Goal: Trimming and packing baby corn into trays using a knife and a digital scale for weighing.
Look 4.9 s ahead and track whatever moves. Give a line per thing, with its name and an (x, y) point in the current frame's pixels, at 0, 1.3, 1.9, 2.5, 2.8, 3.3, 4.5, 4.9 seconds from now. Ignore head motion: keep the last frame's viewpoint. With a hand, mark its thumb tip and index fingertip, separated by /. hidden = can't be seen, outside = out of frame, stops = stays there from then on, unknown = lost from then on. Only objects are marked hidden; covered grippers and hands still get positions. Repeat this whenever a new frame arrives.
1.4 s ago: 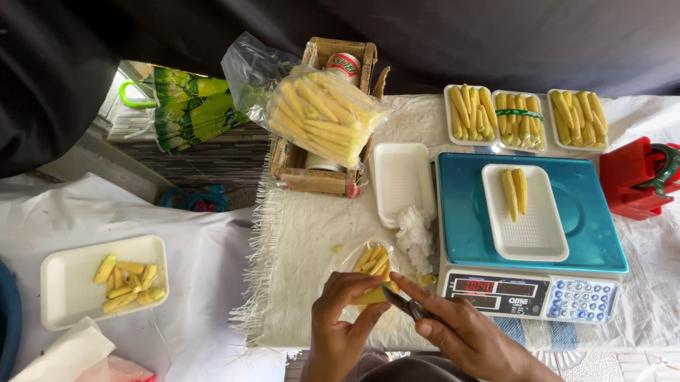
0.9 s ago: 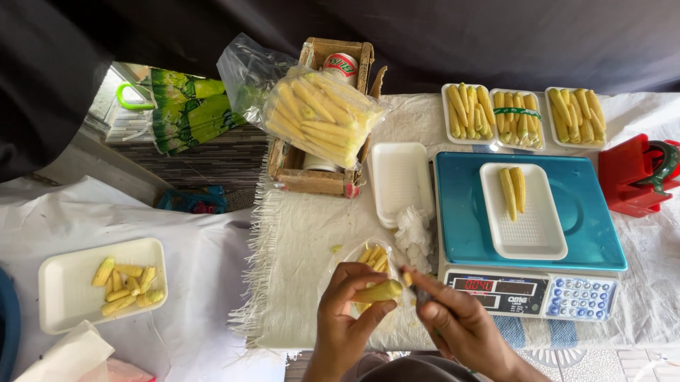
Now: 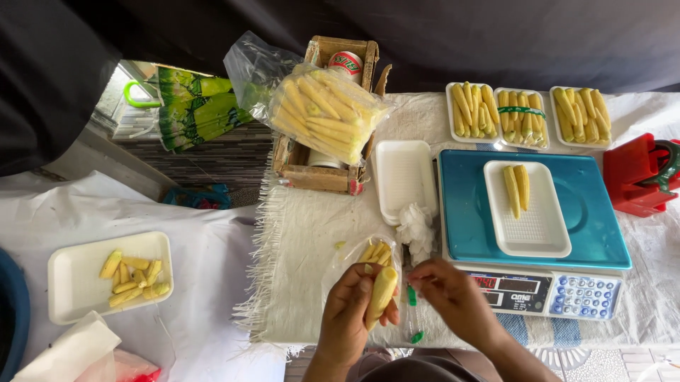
baby corn cob: (380, 295) (401, 317) (398, 313) (385, 307) (389, 302) (437, 281) (501, 188) (496, 197)
small clear bag of baby corn: (370, 258) (370, 258) (370, 258) (370, 258) (370, 258) (370, 258) (370, 258) (374, 276)
left hand: (366, 280)/(384, 276) (393, 310)/(399, 306) (396, 317)/(399, 307) (372, 287)/(387, 292) (380, 274)/(398, 271) (365, 252)/(384, 267) (377, 296)/(373, 293) (386, 274)/(348, 248)
right hand: (420, 283)/(410, 280) (418, 305)/(416, 307) (429, 294)/(417, 290) (423, 287)/(409, 285) (429, 285)/(420, 274) (447, 278)/(438, 268) (508, 199)/(521, 210) (424, 287)/(421, 288)

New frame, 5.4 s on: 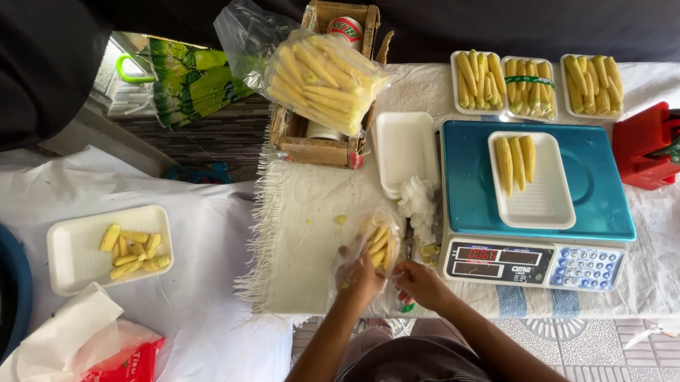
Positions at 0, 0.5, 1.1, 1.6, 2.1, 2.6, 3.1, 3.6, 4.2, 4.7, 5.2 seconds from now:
baby corn cob: hidden hidden (371, 237) (397, 224) (393, 237) (398, 229) (402, 241) (392, 257) (374, 253) (379, 247) (384, 252)
baby corn cob: hidden hidden (365, 223) (439, 203) (437, 219) (434, 208) (432, 220) (442, 225) (442, 219) (433, 243) (423, 227)
left hand: (387, 280)/(362, 240) (370, 244)/(355, 227) (360, 255)/(359, 222) (372, 255)/(374, 244) (387, 254)/(380, 229) (382, 253)/(386, 242) (360, 252)/(359, 216) (379, 249)/(392, 238) (364, 244)/(376, 226) (344, 238)/(350, 241) (393, 276)/(380, 263)
right hand: (397, 281)/(396, 276) (405, 262)/(401, 260) (378, 249)/(374, 236) (418, 214)/(408, 204) (415, 233)/(397, 216) (408, 228)/(397, 229) (403, 247)/(401, 228) (414, 224)/(418, 237) (411, 221)/(409, 227) (393, 255)/(388, 241) (390, 242)/(393, 236)

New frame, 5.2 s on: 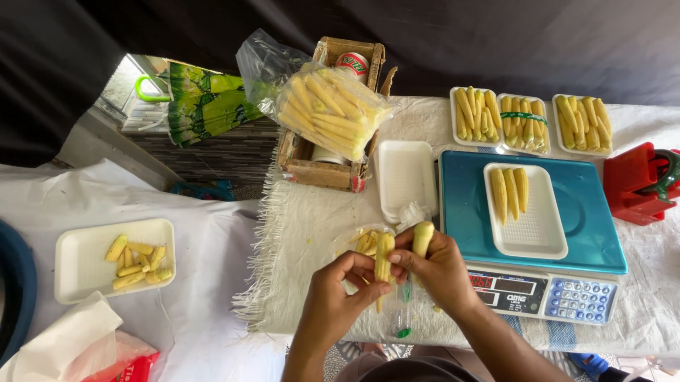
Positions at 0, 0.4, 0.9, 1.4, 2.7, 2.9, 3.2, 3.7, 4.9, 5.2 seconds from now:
knife with green handle: (406, 291) (406, 291) (406, 291) (406, 291) (406, 291) (405, 280) (408, 281) (437, 260) (439, 276) (422, 277)
baby corn cob: (382, 265) (379, 258) (386, 256) (389, 274) (373, 266) (376, 270) (380, 262) (390, 252) (391, 254) (379, 264)
baby corn cob: (421, 243) (422, 242) (411, 245) (413, 259) (350, 265) (351, 268) (353, 274) (364, 261) (364, 262) (353, 255)
left hand: (390, 288)/(379, 275) (379, 273)/(376, 254) (365, 260)/(363, 228) (363, 253)/(364, 254) (374, 274)/(377, 261) (378, 270)/(382, 260) (382, 275)/(383, 264) (391, 262)/(391, 250) (391, 265)/(395, 253) (374, 255)/(385, 251)
right hand: (389, 256)/(392, 251) (399, 249)/(389, 241) (392, 257)/(382, 250) (394, 274)/(385, 271) (425, 242)/(418, 249) (419, 291)/(413, 262) (424, 294)/(415, 266) (443, 263)/(426, 224) (433, 255)/(419, 224) (419, 266)/(421, 239)

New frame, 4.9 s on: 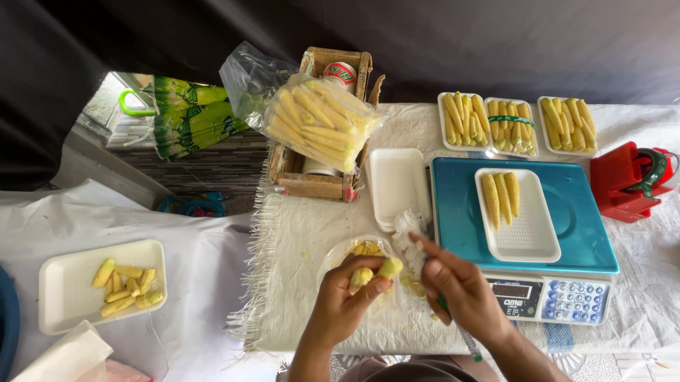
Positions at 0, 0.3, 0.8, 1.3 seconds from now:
knife with green handle: (438, 293) (420, 287) (409, 302) (409, 302)
baby corn cob: (388, 270) (376, 280) (383, 297) (388, 308)
baby corn cob: (360, 279) (349, 272) (359, 281) (361, 296)
left hand: (388, 281)/(391, 267) (370, 272)/(382, 266) (383, 283)/(392, 278) (389, 299)/(395, 286)
right hand: (430, 268)/(414, 236) (416, 275)/(416, 248) (402, 277)/(394, 263) (414, 257)/(412, 261)

